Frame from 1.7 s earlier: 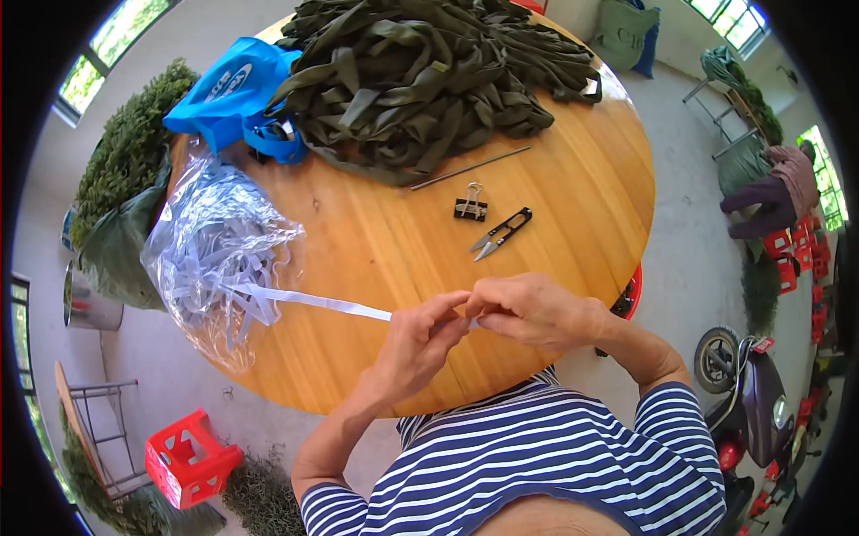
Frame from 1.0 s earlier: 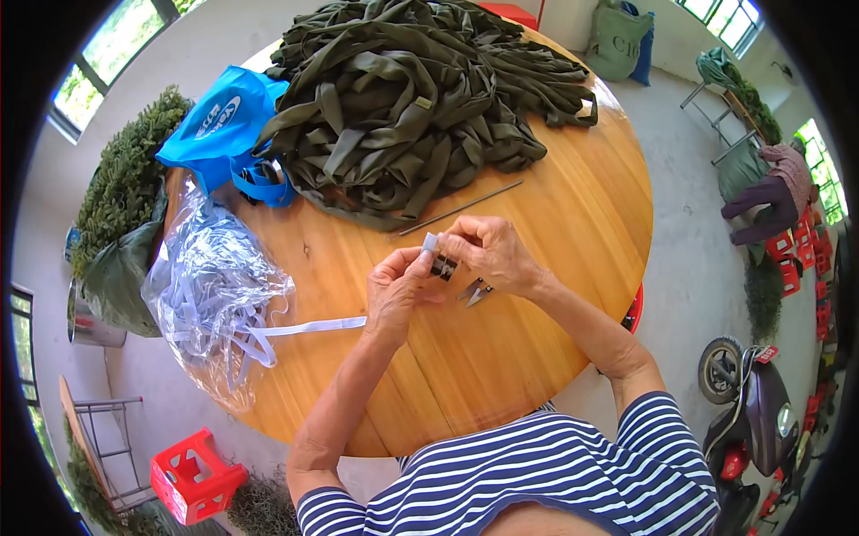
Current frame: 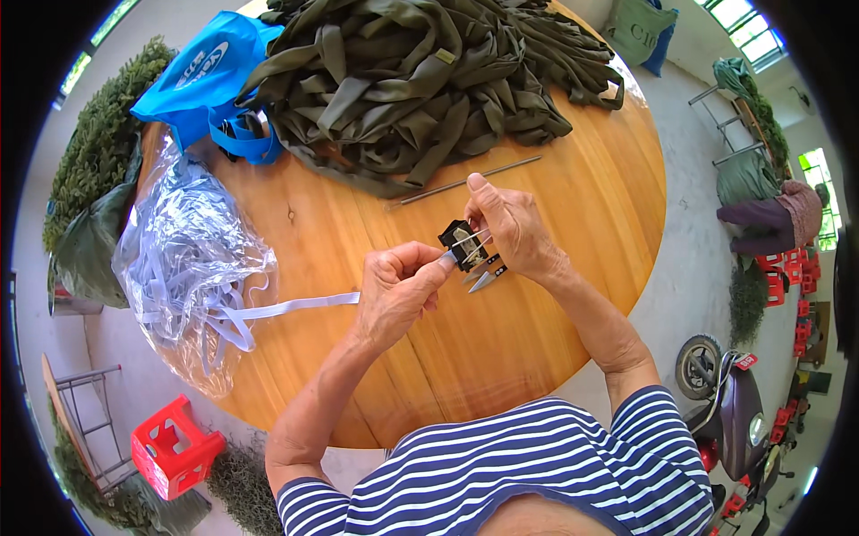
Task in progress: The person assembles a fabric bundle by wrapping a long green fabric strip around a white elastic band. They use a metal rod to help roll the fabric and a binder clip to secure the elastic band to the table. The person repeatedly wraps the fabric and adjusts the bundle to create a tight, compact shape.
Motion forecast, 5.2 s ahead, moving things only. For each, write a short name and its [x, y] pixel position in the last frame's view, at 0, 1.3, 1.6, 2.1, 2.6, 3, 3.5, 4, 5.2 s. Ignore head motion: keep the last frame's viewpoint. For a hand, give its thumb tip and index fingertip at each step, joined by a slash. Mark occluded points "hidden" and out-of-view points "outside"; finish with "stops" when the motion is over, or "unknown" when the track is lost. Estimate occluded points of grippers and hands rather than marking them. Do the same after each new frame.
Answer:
white elastic band: [311, 303] [433, 294] [433, 294] [347, 303] [490, 311] [495, 313] [565, 278] stops
black binder clip: [463, 245] [608, 168] stops
thin metal rod: [467, 181] [468, 182] [386, 194] [171, 411] [301, 391] [348, 369] [364, 357] [370, 354] [375, 356]
left hand: [449, 258]/[449, 269] [426, 265]/[419, 259] [382, 208]/[383, 189] [111, 414]/[111, 369] [274, 339]/[289, 323] [333, 313]/[355, 289] [375, 301]/[376, 284] [386, 301]/[382, 291] [399, 305]/[390, 300]
right hand: [476, 177]/[479, 223] [444, 190]/[447, 184] [411, 200]/[416, 194] [281, 286]/[282, 280] [357, 283]/[360, 284] [407, 272]/[398, 282] [428, 257]/[432, 262] [426, 280]/[421, 262] [419, 287]/[426, 292]

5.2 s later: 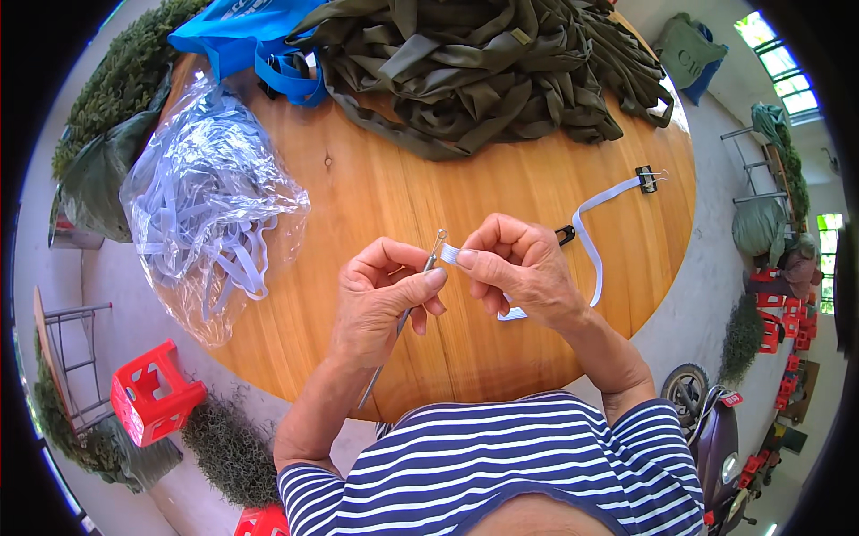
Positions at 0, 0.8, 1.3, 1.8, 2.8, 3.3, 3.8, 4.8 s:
white elastic band: [597, 275] [595, 273] [593, 273] [549, 323] [560, 318] [549, 323] [609, 269] [609, 269]
thin metal rod: [403, 322] [419, 307] [411, 317] [403, 337] [410, 340] [395, 356] [408, 355] [408, 355]
green fabric strip: hidden hidden hidden hidden [409, 60] [393, 126] [423, 72] [413, 233]
left hand: [438, 271]/[427, 265] [449, 280]/[437, 273] [420, 249]/[429, 260] [421, 253]/[418, 271] [455, 246]/[458, 261] [448, 264]/[449, 265] [443, 158]/[446, 153] [401, 73]/[382, 86]
right hand: [463, 256]/[468, 263] [457, 250]/[457, 261] [445, 272]/[444, 278] [486, 259]/[484, 272] [436, 69]/[422, 60] [417, 208]/[395, 203] [457, 59]/[448, 48] [466, 330]/[459, 326]

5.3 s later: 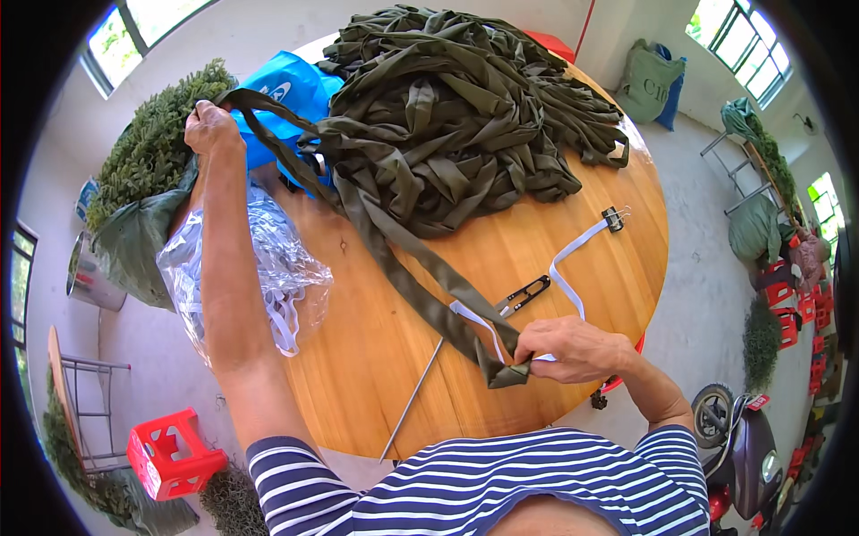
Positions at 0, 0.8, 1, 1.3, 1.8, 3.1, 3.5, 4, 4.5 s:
white elastic band: [570, 295] [570, 295] [570, 295] [570, 295] [557, 392] [558, 392] [554, 390] [546, 385] [547, 395]
thin metal rod: [416, 390] [416, 390] [416, 390] [408, 400] [442, 229] [445, 236] [474, 227] [407, 266] [410, 271]
green fabric strip: [416, 261] [466, 270] [394, 229] [374, 243] [402, 287] [432, 275] [434, 281] [377, 278] [405, 306]
left hand: [201, 104]/[211, 103] [442, 223]/[452, 228] [302, 162]/[315, 158] [307, 209]/[304, 178] [410, 302]/[396, 251] [452, 302]/[440, 266] [431, 286]/[415, 250] [346, 275]/[316, 216] [382, 295]/[358, 254]
right hand: [535, 367]/[528, 360] [457, 216]/[444, 200] [452, 266]/[436, 251] [431, 392]/[424, 388] [446, 284]/[456, 280] [456, 288]/[458, 289] [458, 275]/[464, 270] [448, 319]/[442, 323] [422, 325]/[422, 313]

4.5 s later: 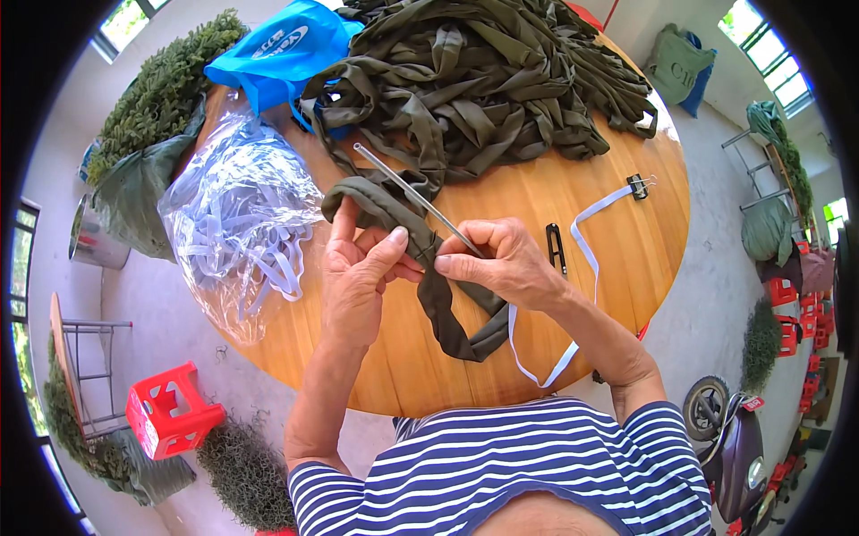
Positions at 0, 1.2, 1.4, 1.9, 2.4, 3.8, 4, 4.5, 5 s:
white elastic band: [566, 356] [575, 255] [578, 255] [578, 257] [579, 257] [605, 261] [602, 261] [601, 258] [594, 243]
thin metal rod: [432, 209] [474, 278] [476, 282] [479, 292] hidden hidden hidden hidden hidden
green fabric strip: [423, 248] [436, 248] [457, 262] [433, 258] [445, 282] [424, 268] [435, 278] [449, 263] [464, 269]
left hand: [400, 234]/[375, 190] [447, 278]/[386, 213] [479, 306]/[431, 236] [383, 235]/[397, 228] [379, 252]/[399, 242] [455, 279]/[474, 281] [348, 236]/[374, 224] [456, 267]/[468, 257] [366, 221]/[402, 224]
right hand: [440, 269]/[440, 257] [508, 304]/[493, 264] [493, 290]/[479, 251] [518, 316]/[499, 273] [525, 308]/[499, 290] [475, 285]/[459, 255] [501, 302]/[482, 286] [491, 284]/[481, 253] [526, 285]/[504, 276]

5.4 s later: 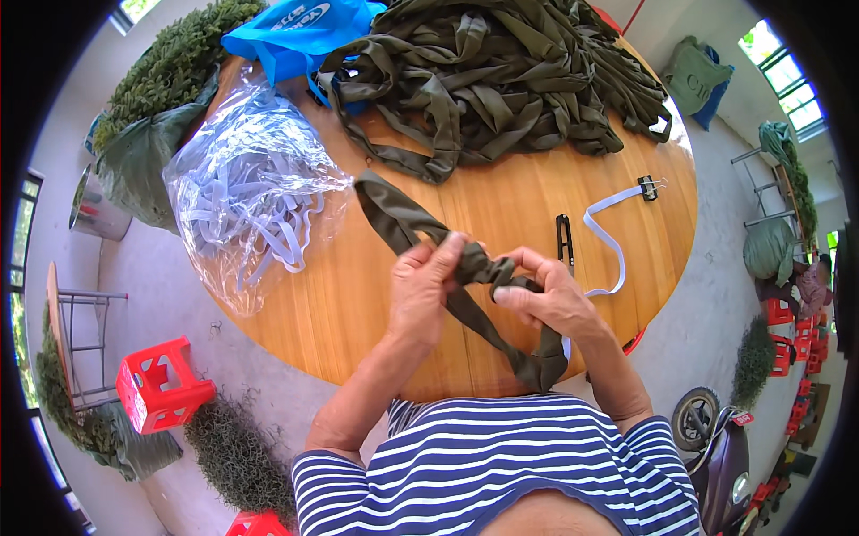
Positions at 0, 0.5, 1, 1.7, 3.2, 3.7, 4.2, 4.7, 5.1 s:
white elastic band: [607, 241] [592, 243] [602, 220] [606, 230] [594, 251] [595, 248] [539, 237] [545, 236] [540, 222]
green fabric strip: [470, 263] [460, 262] [477, 256] [456, 273] [465, 273] [454, 257] [443, 277] [464, 290] [455, 296]
left hand: [457, 235]/[465, 244] [435, 222]/[442, 237] [378, 226]/[390, 230] [401, 250]/[422, 260] [435, 251]/[449, 247] [473, 270]/[478, 254] [395, 250]/[376, 218] [453, 288]/[458, 254] [427, 275]/[423, 238]
right hand: [501, 290]/[497, 283] [484, 299]/[478, 238] [555, 281]/[521, 263] [537, 313]/[512, 292] [499, 301]/[483, 264] [499, 302]/[488, 256] [519, 326]/[491, 285] [495, 322]/[481, 278] [502, 332]/[485, 290]

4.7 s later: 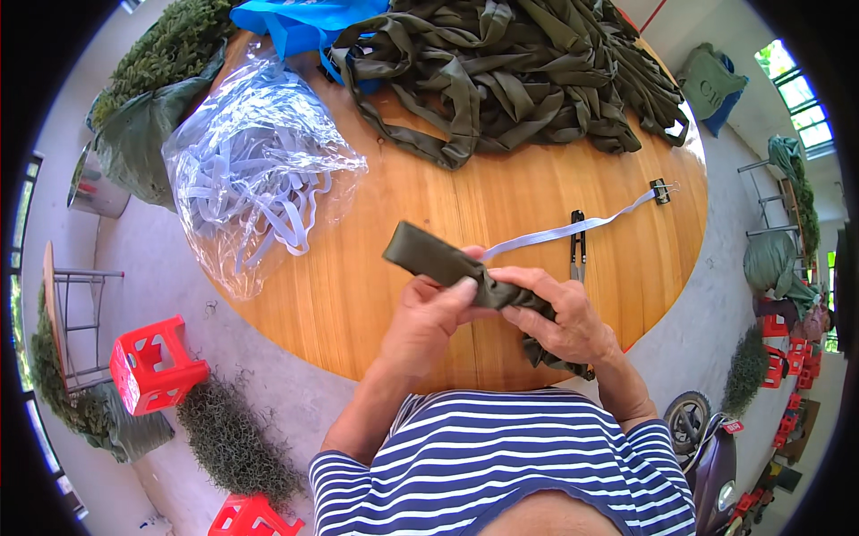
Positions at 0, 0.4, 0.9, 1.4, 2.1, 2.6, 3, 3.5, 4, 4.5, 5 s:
white elastic band: [564, 232] [559, 217] [550, 217] [523, 210] [519, 212] [522, 218] [518, 217] [516, 218] [517, 217] [498, 212] [499, 214]
green fabric strip: [476, 281] [467, 287] [477, 285] [457, 277] [461, 284] [477, 282] [462, 284] [461, 285] [468, 293] [467, 288] [462, 287]
left hand: [466, 279]/[471, 243] [440, 264]/[436, 224] [432, 260]/[460, 236] [442, 275]/[425, 217] [415, 257]/[440, 231] [472, 282]/[468, 242] [424, 257]/[455, 245] [427, 261]/[452, 245] [444, 264]/[457, 248] [442, 261]/[456, 246] [437, 264]/[452, 239]
right hand: [507, 316]/[496, 270] [513, 327]/[499, 283] [513, 314]/[497, 275] [512, 318]/[490, 282] [521, 322]/[495, 291] [496, 307]/[487, 263] [518, 319]/[489, 285] [511, 324]/[486, 288] [495, 318]/[490, 287] [488, 314]/[481, 258] [504, 316]/[485, 283]

